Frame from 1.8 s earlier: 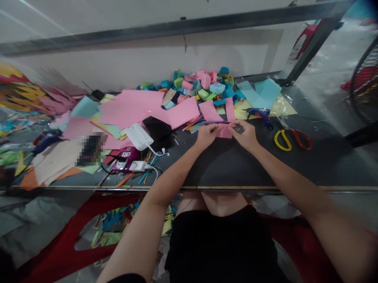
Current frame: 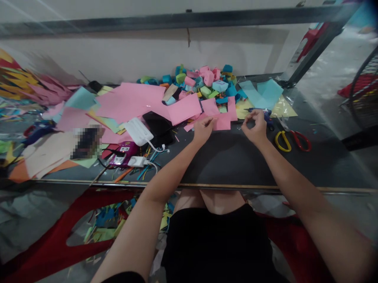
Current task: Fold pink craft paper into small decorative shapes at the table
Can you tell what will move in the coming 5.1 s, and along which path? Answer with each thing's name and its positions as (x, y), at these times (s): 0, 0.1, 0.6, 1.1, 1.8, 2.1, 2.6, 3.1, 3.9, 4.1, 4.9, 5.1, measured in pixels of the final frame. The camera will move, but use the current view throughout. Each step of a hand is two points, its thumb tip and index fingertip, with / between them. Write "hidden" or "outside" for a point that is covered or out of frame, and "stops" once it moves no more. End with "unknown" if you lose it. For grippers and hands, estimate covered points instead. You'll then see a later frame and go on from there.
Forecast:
small folded pink paper piece: (217, 122) (218, 122) (226, 126) (227, 129) (221, 129) (217, 132) (225, 130) (223, 133) (225, 137) stops
left hand: (217, 118)/(217, 124) (217, 118)/(216, 123) (229, 134)/(227, 116) (229, 139)/(228, 118) (217, 120)/(222, 119) (210, 114)/(210, 128) (225, 133)/(221, 127) (219, 133)/(219, 132) (220, 138)/(225, 131) (222, 140)/(226, 131) (217, 133)/(222, 130) (217, 134)/(220, 128)
right hand: (241, 125)/(246, 117) (234, 126)/(236, 121) (229, 124)/(232, 131) (228, 126)/(236, 135) (227, 128)/(226, 127) (225, 132)/(223, 127) (227, 129)/(227, 123) unknown

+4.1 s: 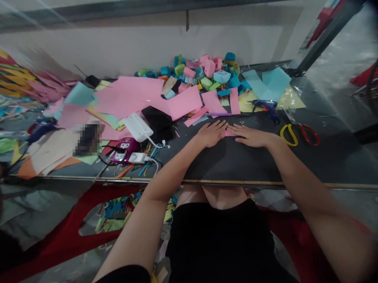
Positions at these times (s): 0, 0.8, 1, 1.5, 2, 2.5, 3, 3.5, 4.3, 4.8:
small folded pink paper piece: (228, 132) (225, 132) (225, 133) (227, 131) (227, 130) (227, 128) (221, 136) (222, 134) (218, 133) (225, 128)
left hand: (224, 134)/(228, 125) (219, 128)/(224, 124) (218, 129)/(222, 122) (225, 114)/(219, 123) (222, 111)/(217, 122) (224, 111)/(217, 121) (212, 102)/(217, 122) (207, 103)/(217, 121) (214, 106)/(228, 125) (228, 131)/(224, 129)
right hand: (234, 137)/(224, 129) (227, 140)/(224, 138) (227, 132)/(229, 131) (224, 135)/(229, 135) (223, 132)/(231, 136) (225, 134)/(230, 136) (221, 139)/(220, 141) (218, 139)/(219, 138) (228, 129)/(222, 122) (230, 132)/(226, 134)

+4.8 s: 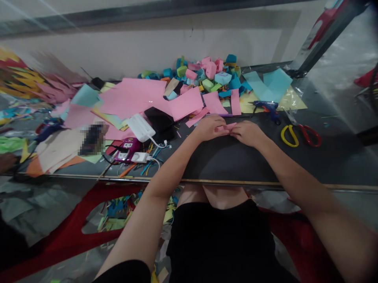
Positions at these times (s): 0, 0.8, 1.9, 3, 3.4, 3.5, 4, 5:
left hand: (229, 132)/(225, 129) (222, 131)/(220, 134) (219, 130)/(219, 131) (220, 138)/(222, 134) (220, 136)/(221, 131) stops
right hand: (231, 133)/(227, 134) (235, 131)/(238, 134) (233, 130)/(238, 131) (225, 138)/(218, 132) (228, 133)/(223, 129) (228, 133)/(223, 130) (227, 134)/(225, 131) (222, 145)/(217, 130)

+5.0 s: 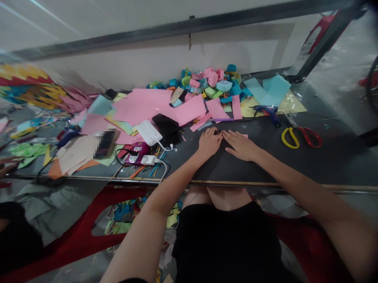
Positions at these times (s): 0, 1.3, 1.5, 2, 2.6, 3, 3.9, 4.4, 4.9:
small folded pink paper piece: (227, 135) (234, 134) (233, 127) (232, 123) (235, 127) (233, 127) (232, 126) (232, 126) (229, 124)
left hand: (222, 137)/(222, 134) (232, 137)/(231, 132) (230, 129)/(228, 133) (227, 123)/(230, 128) (231, 127)/(232, 127) (230, 126)/(230, 124) (229, 125)/(228, 125) (230, 124)/(228, 124) (225, 122)/(226, 121)
right hand: (225, 148)/(220, 134) (235, 137)/(237, 134) (231, 127)/(234, 123) (228, 122)/(229, 127) (237, 118)/(227, 119) (235, 119)/(226, 129) (231, 121)/(230, 125) (230, 121)/(229, 126) (232, 116)/(232, 113)

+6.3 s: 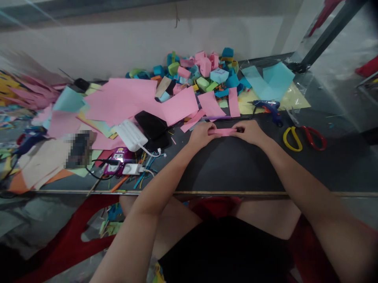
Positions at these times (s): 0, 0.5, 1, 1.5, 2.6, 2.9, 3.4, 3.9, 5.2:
small folded pink paper piece: (223, 132) (223, 132) (226, 132) (221, 131) (224, 129) (225, 129) (227, 130) (227, 127) (223, 117)
left hand: (221, 134)/(215, 132) (215, 131)/(215, 133) (215, 135)/(221, 133) (222, 144)/(221, 130) (219, 128)/(218, 130) (222, 129)/(218, 133) (221, 129)/(222, 131) (218, 128)/(223, 128) (207, 122)/(214, 115)
right hand: (228, 132)/(231, 134) (225, 128)/(232, 132) (230, 128)/(229, 126) (226, 144)/(221, 132) (228, 128)/(223, 130) (228, 129)/(225, 131) (233, 129)/(231, 131) (232, 129)/(229, 129) (234, 122)/(234, 121)

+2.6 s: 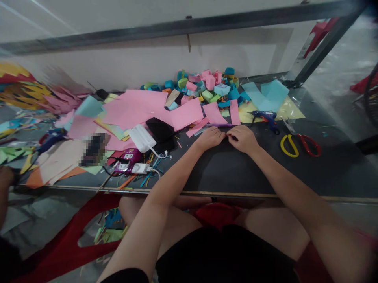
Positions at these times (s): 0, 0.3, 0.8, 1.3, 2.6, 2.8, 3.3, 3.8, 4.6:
small folded pink paper piece: (226, 134) (227, 135) (229, 136) (229, 133) (226, 124) (232, 126) (231, 130) (230, 131) (222, 136)
left hand: (222, 133)/(221, 136) (224, 135)/(221, 138) (223, 135)/(224, 137) (220, 134)/(225, 133) (210, 128)/(217, 122) (227, 137)/(231, 130) (229, 134)/(225, 141) (230, 134)/(231, 141) (224, 125)/(228, 134)
right hand: (230, 134)/(226, 135) (230, 134)/(227, 136) (235, 134)/(233, 136) (234, 134)/(231, 135) (235, 128)/(235, 127) (231, 127)/(230, 134) (230, 128)/(232, 135) (229, 128)/(229, 134) (228, 136)/(220, 134)

